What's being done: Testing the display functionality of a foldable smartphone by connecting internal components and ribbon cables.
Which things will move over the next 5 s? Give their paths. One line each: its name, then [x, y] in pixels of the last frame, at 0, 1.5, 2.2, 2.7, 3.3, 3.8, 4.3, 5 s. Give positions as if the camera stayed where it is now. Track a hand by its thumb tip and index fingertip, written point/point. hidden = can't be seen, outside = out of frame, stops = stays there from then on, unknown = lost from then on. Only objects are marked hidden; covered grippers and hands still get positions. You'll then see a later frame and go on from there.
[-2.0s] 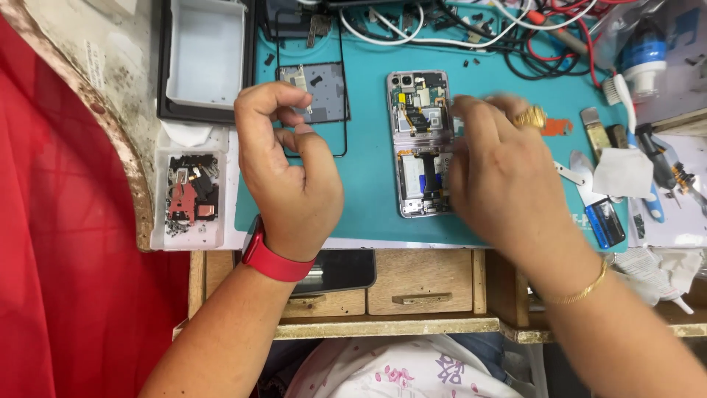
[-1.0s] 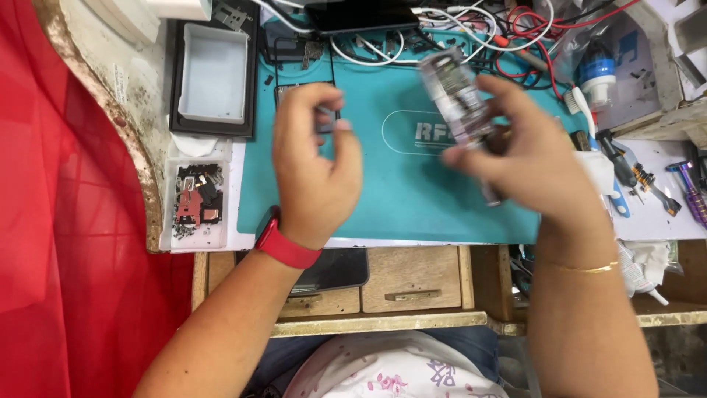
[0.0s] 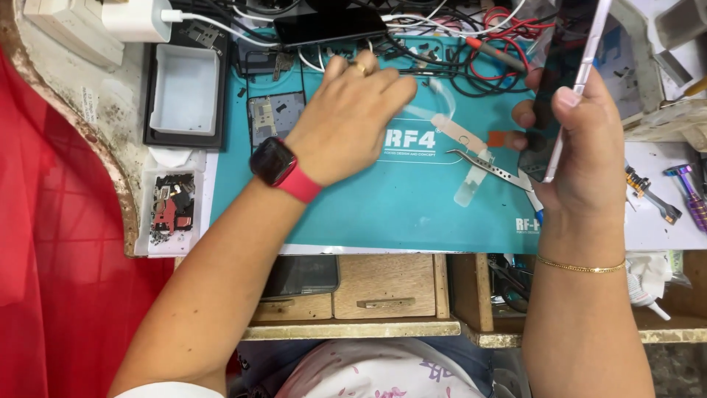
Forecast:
foldable smartphone with open back: [566, 83] [461, 118] [455, 123] [451, 117] [429, 125] [432, 122] [430, 121] [418, 124]
white charging cable: [318, 66] [308, 123] [309, 124] [313, 123] [314, 136] stops
left hand: [367, 112]/[395, 105] [378, 200]/[372, 204] [375, 196]/[369, 207] [380, 201]/[372, 202] [506, 335]/[494, 341] [495, 342]/[494, 342] [499, 346]/[496, 345] [506, 347]/[507, 347]
right hand: [557, 97]/[551, 74] [460, 135]/[438, 93] [440, 142]/[431, 105] [443, 140]/[428, 101] [422, 148]/[409, 106] [422, 146]/[409, 106] [416, 148]/[402, 108] [413, 149]/[399, 108]

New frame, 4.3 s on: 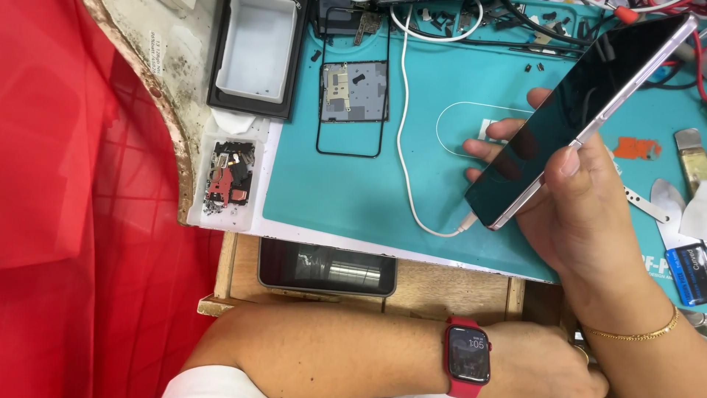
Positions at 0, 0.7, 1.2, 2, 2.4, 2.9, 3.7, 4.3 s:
foldable smartphone with open back: [580, 122] [558, 125] [535, 156] [558, 129] [572, 124] stops
left hand: [575, 395]/[570, 393] outside/[583, 397] outside outside/[570, 396] [530, 382]/[536, 381] [541, 385]/[555, 382] [545, 382]/[559, 381] [543, 387]/[552, 385]
right hand: [566, 160]/[530, 99] [561, 161]/[526, 98] [561, 151]/[531, 100] [541, 163]/[524, 101] [562, 154]/[540, 93] [563, 152]/[537, 95] [558, 155]/[537, 94] [558, 157]/[539, 93]

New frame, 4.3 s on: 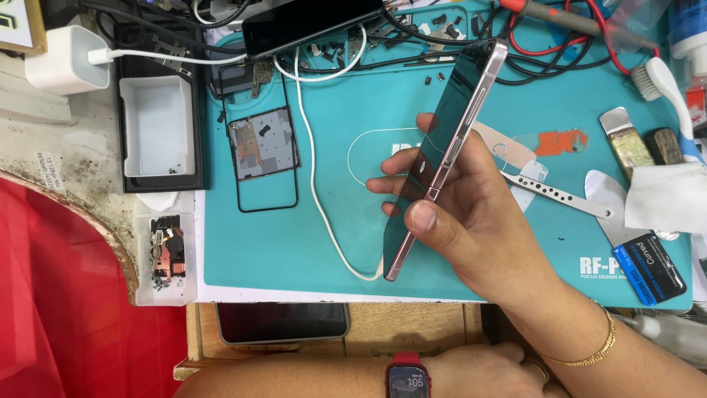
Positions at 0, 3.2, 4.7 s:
left hand: [532, 397]/[544, 394] [561, 392]/outside [556, 395]/[542, 397]
right hand: [419, 213]/[419, 126] [425, 230]/[408, 116] [457, 215]/[400, 115]

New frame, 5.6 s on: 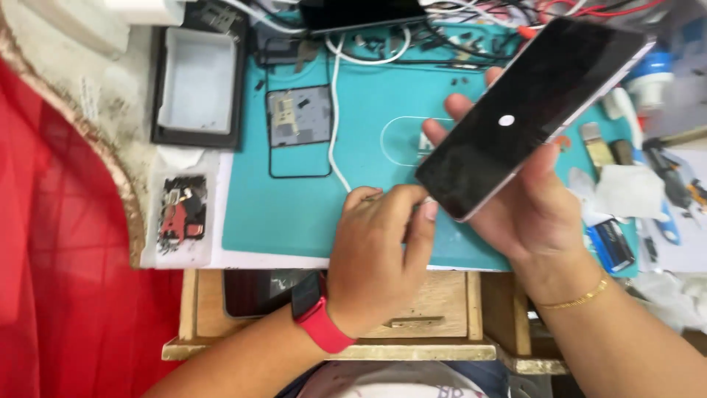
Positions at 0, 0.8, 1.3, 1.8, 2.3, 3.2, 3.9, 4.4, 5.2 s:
foldable smartphone with open back: [530, 119] [527, 114] [497, 130] [437, 145] [411, 130] [434, 176] [428, 192] stops
white charging cable: [334, 127] [309, 113] [314, 126] stops
perforated metal tweezers: [564, 190] [564, 190] [564, 190] [564, 190] [545, 182] [572, 146] [574, 160] [576, 169] [576, 169]
black precision screwdriver: [661, 171] [661, 171] [661, 171] [661, 171] [661, 171] [661, 171] [661, 171] [661, 171] [322, 81]
left hand: [429, 206]/[429, 209] [341, 221]/[349, 224] [429, 192]/[434, 140] [423, 172]/[438, 133] [377, 144]/[397, 116] [407, 143]/[438, 141] [417, 228]/[438, 148] [373, 134]/[378, 95] [123, 105]/[82, 77]
right hand: [545, 151]/[490, 78] [578, 138]/[509, 77] [530, 153]/[461, 104] [489, 159]/[466, 116] [527, 177]/[529, 149] [474, 222]/[497, 137] [522, 208]/[545, 151] [695, 199]/[705, 181] [317, 95]/[326, 57]

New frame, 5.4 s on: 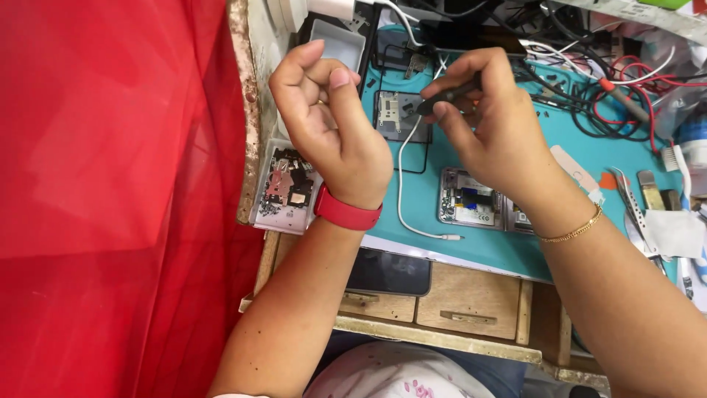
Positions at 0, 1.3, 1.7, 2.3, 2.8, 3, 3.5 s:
black precision screwdriver: [453, 94] [619, 178] [628, 179] [626, 179] [600, 185] [541, 190] [517, 190]
left hand: [334, 78]/[320, 50] [512, 202]/[518, 179] [520, 186]/[512, 186] [520, 184]/[514, 183] [470, 160]/[453, 163] [445, 180]/[431, 182] [436, 180]/[423, 189]
right hand: [442, 106]/[458, 81] [600, 189]/[641, 167] [608, 192]/[650, 170] [605, 193]/[646, 171] [577, 197]/[624, 166] [523, 201]/[562, 169] [507, 202]/[537, 186]

